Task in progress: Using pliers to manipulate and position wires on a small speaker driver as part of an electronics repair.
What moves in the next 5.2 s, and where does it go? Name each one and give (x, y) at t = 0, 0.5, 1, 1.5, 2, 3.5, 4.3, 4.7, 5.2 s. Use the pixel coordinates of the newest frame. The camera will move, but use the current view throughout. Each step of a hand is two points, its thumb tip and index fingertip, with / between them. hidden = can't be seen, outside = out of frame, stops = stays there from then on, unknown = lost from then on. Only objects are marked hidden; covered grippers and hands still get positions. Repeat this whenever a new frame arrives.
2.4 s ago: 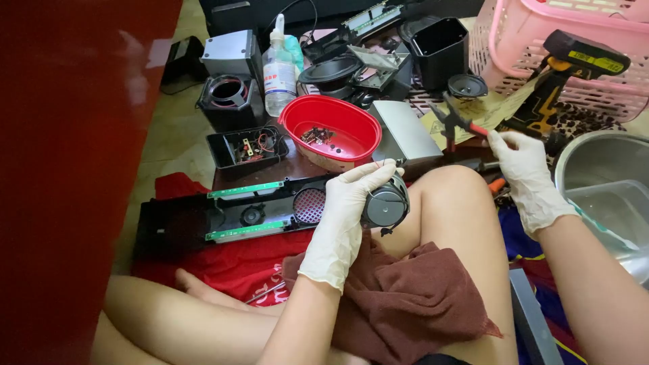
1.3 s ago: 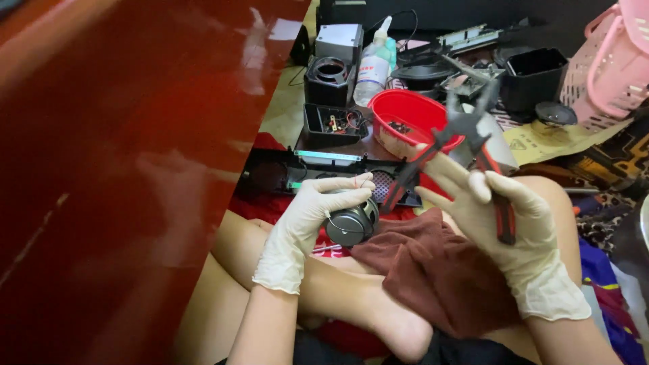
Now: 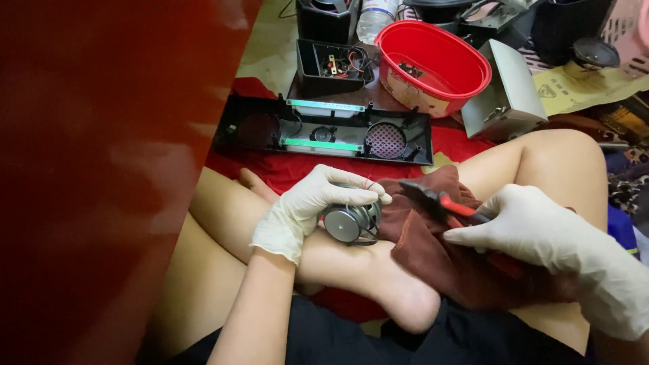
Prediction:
red and black pliers: (446, 205) (431, 197) (427, 197) (429, 166) (427, 175) (396, 191) (397, 191) (394, 198) (397, 197)
small speaker driver with wires: (350, 221) (352, 219) (350, 214) (357, 208) (353, 211) (355, 227) (352, 225) (355, 229) (356, 229)
left hand: (369, 201)/(380, 192) (370, 199)/(382, 188) (381, 194)/(381, 179) (363, 180)/(380, 173) (361, 179)/(380, 180) (361, 209)/(379, 195) (360, 201)/(377, 187) (371, 208)/(376, 199) (375, 209)/(378, 198)
right hand: (456, 239)/(482, 250) (434, 220)/(464, 216) (443, 222)/(458, 216) (431, 199)/(440, 202) (425, 205)/(424, 203) (415, 214)/(414, 205) (409, 220)/(422, 212) (403, 226)/(405, 215) (407, 226)/(412, 216)

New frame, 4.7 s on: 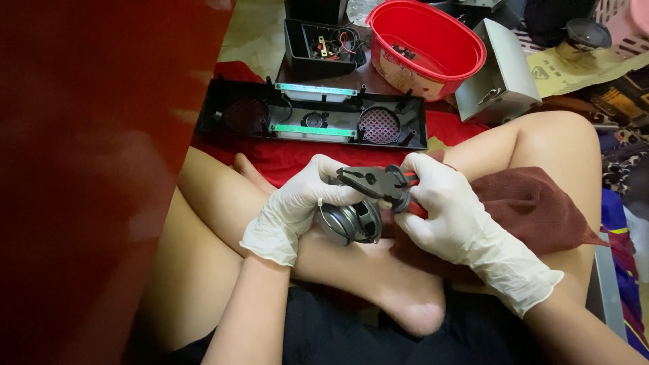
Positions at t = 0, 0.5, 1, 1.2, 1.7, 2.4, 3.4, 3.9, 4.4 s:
red and black pliers: (390, 187) (393, 186) (407, 163) (414, 155) (421, 144) (425, 145) (464, 136) (451, 139) (417, 166)
small speaker driver with wires: (350, 220) (351, 220) (353, 185) hidden hidden hidden (367, 184) (360, 197) (358, 202)
left hand: (367, 197)/(372, 188) (371, 198)/(374, 187) (387, 158)/(380, 143) (388, 148)/(395, 135) (391, 143)/(396, 130) (401, 130)/(404, 124) (380, 143)/(390, 143) (370, 157)/(389, 160) (367, 172)/(388, 169)
right hand: (399, 216)/(402, 204) (404, 216)/(409, 206) (404, 199)/(416, 213) (388, 207)/(408, 218) (424, 191)/(405, 192) (431, 191)/(438, 209) (470, 189)/(430, 195) (451, 195)/(422, 157) (409, 193)/(421, 185)

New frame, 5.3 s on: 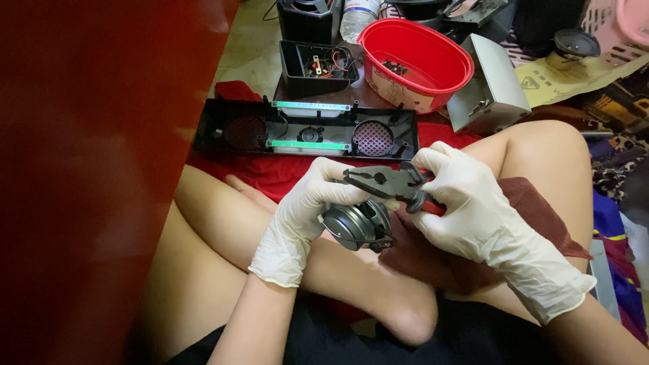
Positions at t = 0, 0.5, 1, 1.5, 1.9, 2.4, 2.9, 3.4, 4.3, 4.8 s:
red and black pliers: (402, 186) (408, 186) (418, 194) (418, 193) (415, 192) (416, 183) (416, 155) (413, 162) (510, 121) (449, 166)
small speaker driver with wires: (357, 223) (360, 222) (368, 226) (372, 231) (371, 230) (372, 221) (367, 194) (361, 195) (348, 197) (373, 191)
left hand: (365, 199)/(387, 185) (367, 193)/(384, 181) (380, 198)/(399, 197) (387, 201)/(406, 199) (385, 201)/(406, 195) (392, 190)/(399, 187) (390, 155)/(384, 145) (391, 163)/(390, 164) (363, 159)/(367, 161) (392, 158)/(396, 157)
right hand: (405, 210)/(424, 209) (405, 211)/(408, 205) (419, 221)/(414, 211) (409, 216)/(412, 198) (418, 211)/(423, 191) (423, 190)/(427, 194) (432, 171)/(440, 170) (400, 194)/(423, 222) (491, 121)/(470, 152) (450, 189)/(451, 221)

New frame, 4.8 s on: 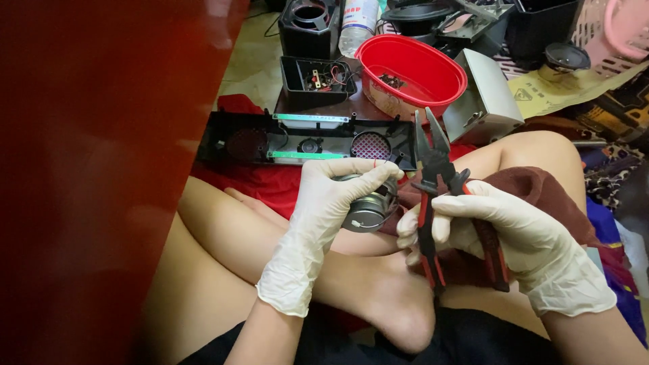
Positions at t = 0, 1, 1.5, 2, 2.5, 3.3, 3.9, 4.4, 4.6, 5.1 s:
red and black pliers: (442, 180) (441, 188) (447, 185) (441, 186) (448, 146) (421, 180) (436, 173) (418, 181) (408, 191) (401, 192)
small speaker driver with wires: (369, 206) (363, 204) (346, 199) (344, 201) (346, 204) (350, 206) (348, 208) (350, 210) (351, 213) (355, 220)
left hand: (386, 173)/(391, 172) (381, 172)/(382, 165) (359, 166)/(366, 162) (358, 169)/(365, 164) (363, 174)/(366, 167) (360, 179)/(366, 169) (366, 178)/(366, 170) (368, 181)/(368, 172) (368, 191)/(369, 179) (371, 201)/(374, 184)
right hand: (444, 203)/(446, 235) (452, 232)/(433, 251) (460, 225)/(440, 221) (456, 224)/(440, 215) (442, 154)/(427, 178) (422, 213)/(418, 198) (429, 204)/(430, 196) (419, 212)/(413, 201) (409, 221)/(396, 211) (415, 217)/(413, 199)

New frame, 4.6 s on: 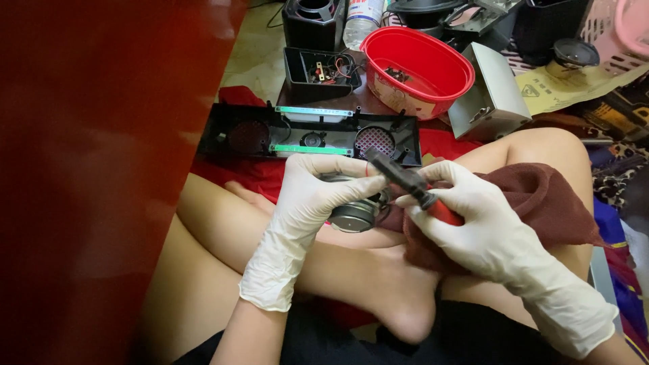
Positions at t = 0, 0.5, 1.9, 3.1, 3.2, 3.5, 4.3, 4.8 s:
red and black pliers: (416, 188) (408, 189) (417, 176) (429, 167) (426, 163) (425, 172) stops
small speaker driver with wires: (356, 209) (361, 216) (356, 173) (361, 190) (363, 191) hidden hidden (367, 190)
left hand: (375, 187)/(375, 175) (377, 198)/(381, 180) (388, 168)/(385, 154) (395, 167)/(394, 161) (393, 165)/(395, 158) (393, 165)/(395, 155) (394, 165)/(392, 158) (403, 170)/(402, 156)
right hand: (415, 219)/(402, 208) (422, 214)/(420, 196) (416, 206)/(418, 216) (433, 194)/(444, 179) (429, 189)/(440, 179) (425, 198)/(433, 230) (410, 197)/(417, 211) (424, 207)/(430, 216)

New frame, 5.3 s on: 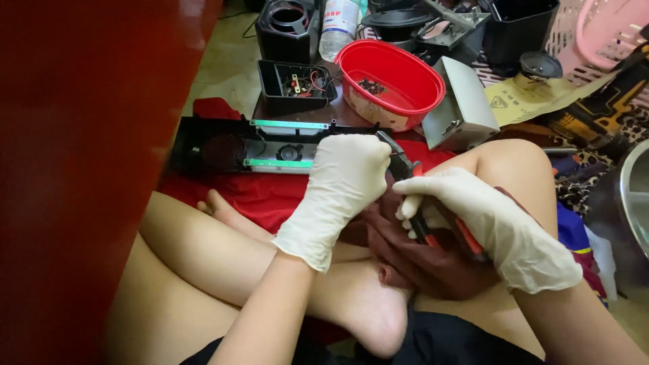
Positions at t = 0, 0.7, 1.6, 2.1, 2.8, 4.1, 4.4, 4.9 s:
red and black pliers: (408, 174) (411, 164) (418, 173) (409, 179) (403, 182) (394, 188) (396, 191) (396, 194)
small speaker driver with wires: hidden hidden (337, 202) (342, 207) (348, 211) (346, 201) (356, 213) hidden
left hand: (385, 156)/(384, 159) (385, 153)/(392, 144) (350, 170)/(351, 166) (358, 175)/(360, 171) (367, 184)/(368, 185) (361, 163)/(356, 160) (368, 164)/(367, 162) (377, 163)/(377, 163)
right hand: (403, 182)/(409, 217) (399, 186)/(408, 207) (422, 194)/(428, 222) (411, 212)/(407, 231) (401, 211)/(398, 229) (388, 218)/(403, 242) (387, 222)/(409, 249) (387, 217)/(406, 242)

